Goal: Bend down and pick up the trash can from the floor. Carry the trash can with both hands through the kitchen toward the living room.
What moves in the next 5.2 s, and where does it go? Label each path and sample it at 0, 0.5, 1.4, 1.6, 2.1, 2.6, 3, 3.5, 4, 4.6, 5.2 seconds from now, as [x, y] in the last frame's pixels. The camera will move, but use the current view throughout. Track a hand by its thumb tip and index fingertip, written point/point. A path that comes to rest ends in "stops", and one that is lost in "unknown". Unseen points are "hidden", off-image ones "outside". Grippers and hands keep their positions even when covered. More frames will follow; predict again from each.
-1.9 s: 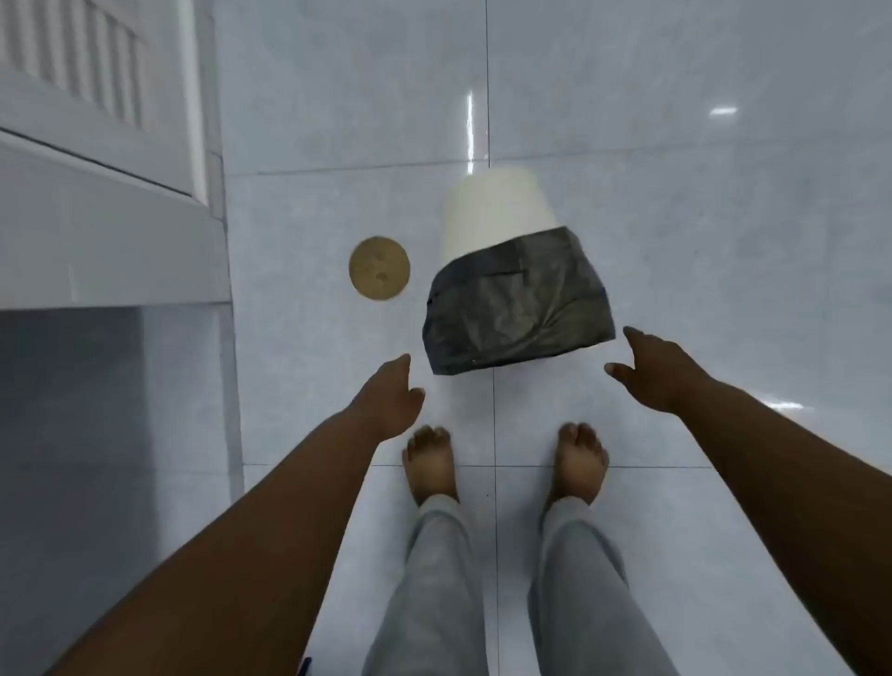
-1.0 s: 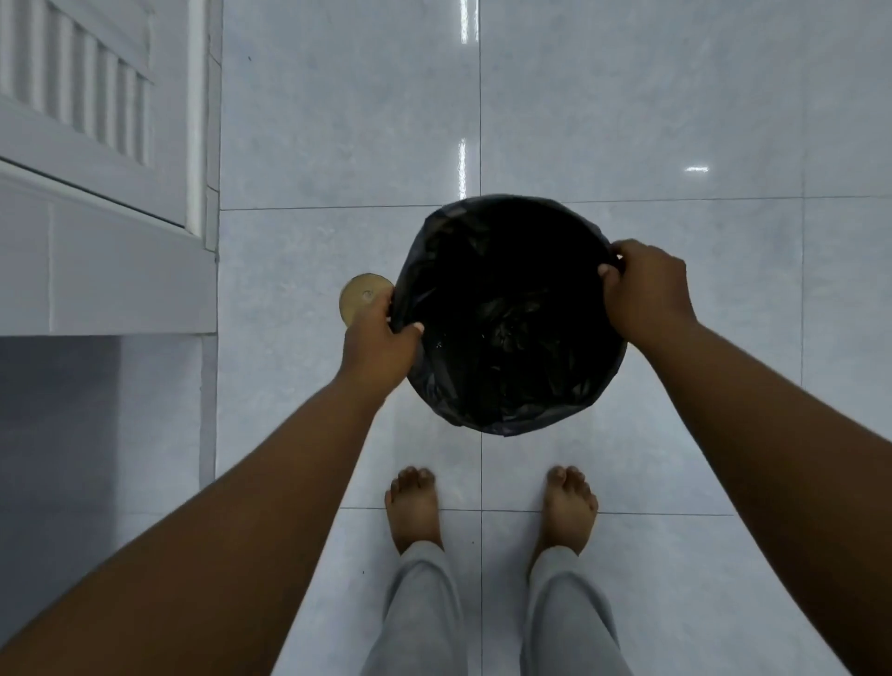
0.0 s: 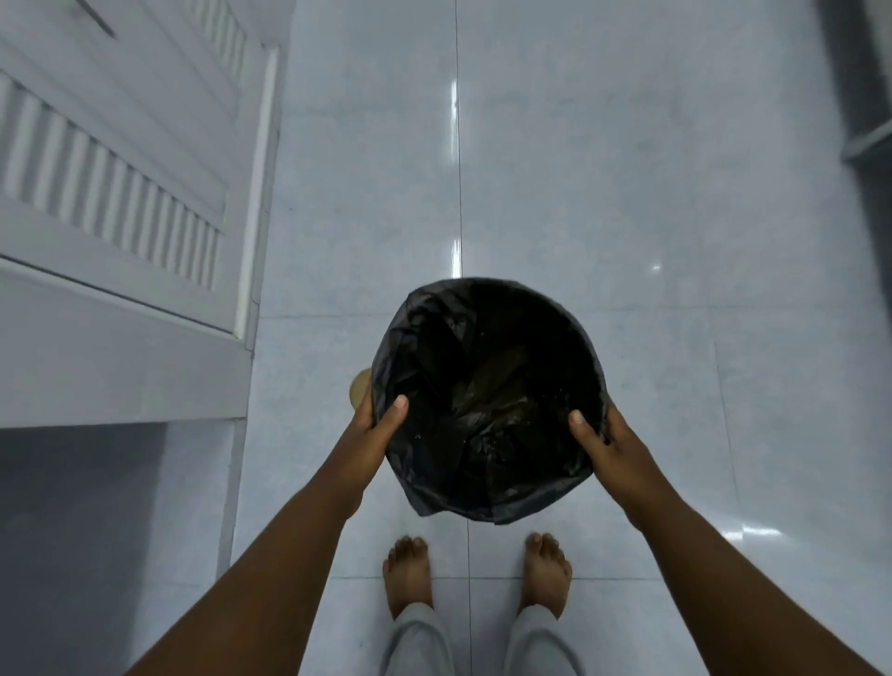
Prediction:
white trash can with black liner: [489, 399] outside hidden hidden hidden hidden outside outside outside outside outside

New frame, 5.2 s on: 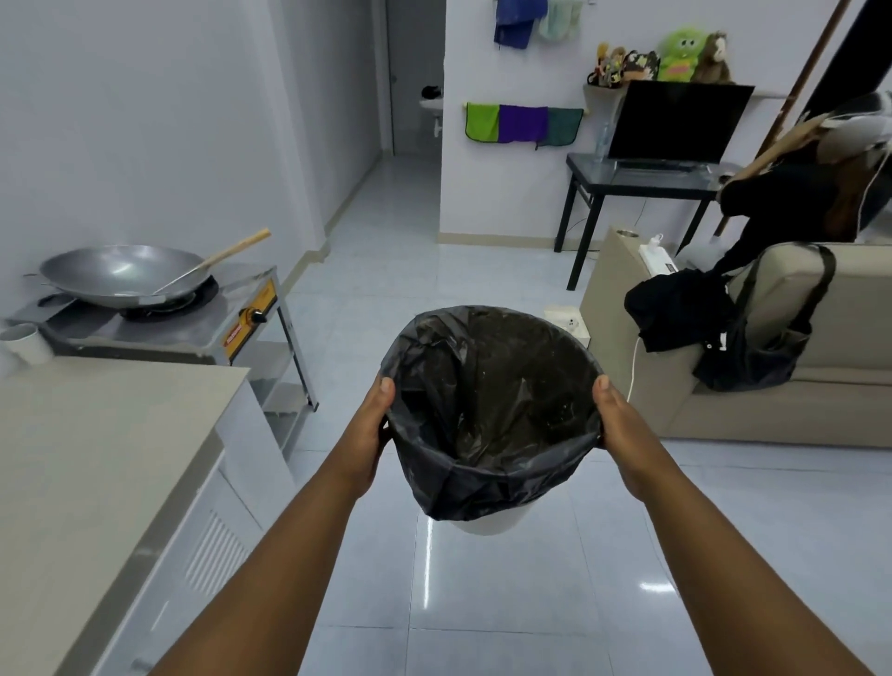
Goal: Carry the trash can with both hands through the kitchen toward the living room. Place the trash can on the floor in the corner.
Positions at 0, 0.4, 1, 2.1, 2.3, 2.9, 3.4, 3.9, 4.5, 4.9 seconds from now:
white trash can with black liner: [491, 415] [483, 321] [476, 236] [439, 170] [423, 165] [348, 172] [324, 206] [332, 282] [338, 313] [338, 316]
left hand: [394, 374]/[409, 363] [414, 281]/[422, 286] [428, 205]/[431, 216] [413, 145]/[408, 156] [399, 143]/[392, 155] [326, 154]/[317, 166] [307, 194]/[301, 211] [318, 276]/[317, 288] [321, 318]/[325, 328] [330, 325]/[341, 338]
right hand: [598, 372]/[577, 368] [561, 281]/[544, 291] [529, 193]/[517, 216] [470, 144]/[462, 160] [450, 140]/[442, 154] [367, 149]/[361, 161] [330, 181]/[324, 195] [334, 263]/[334, 274] [335, 286]/[339, 302] [344, 289]/[352, 303]

